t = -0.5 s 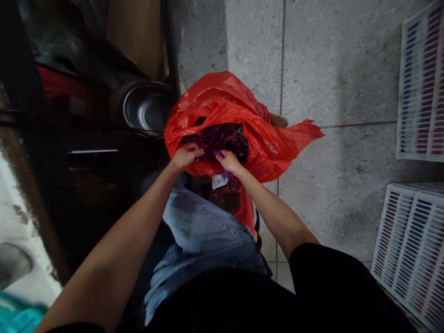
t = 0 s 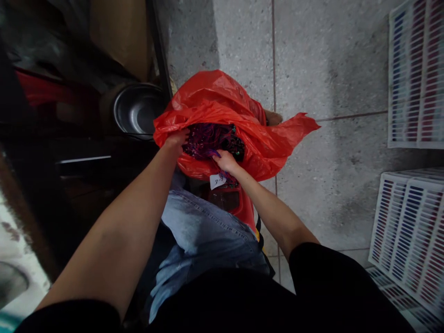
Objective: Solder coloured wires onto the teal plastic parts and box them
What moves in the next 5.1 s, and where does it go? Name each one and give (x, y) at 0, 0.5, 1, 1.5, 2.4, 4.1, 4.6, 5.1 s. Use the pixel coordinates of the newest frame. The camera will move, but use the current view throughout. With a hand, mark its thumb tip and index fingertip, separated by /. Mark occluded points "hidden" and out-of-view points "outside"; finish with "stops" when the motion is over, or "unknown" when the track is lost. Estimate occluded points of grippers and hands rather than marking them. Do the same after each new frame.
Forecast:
red plastic bag: (227, 116) (225, 117) (223, 118) (223, 118) (226, 116) (212, 120) stops
bundle of purple wires: (216, 154) (214, 153) (209, 158) (207, 169) (177, 169) (192, 169) (214, 186) (221, 190)
right hand: (209, 156)/(212, 154) (210, 155)/(213, 154) (208, 161)/(207, 161) (203, 159)/(201, 160) (203, 141)/(201, 142) unknown

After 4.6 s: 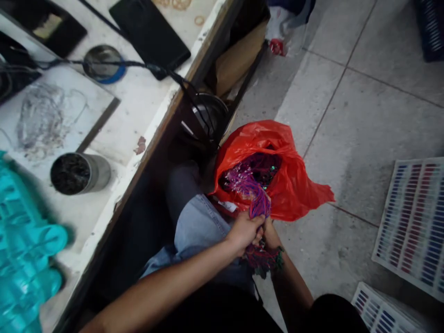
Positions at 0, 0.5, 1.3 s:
bundle of purple wires: (258, 205) (254, 212) (242, 206)
left hand: (265, 213)/(262, 218) (263, 224)/(263, 225) (253, 218)/(250, 220)

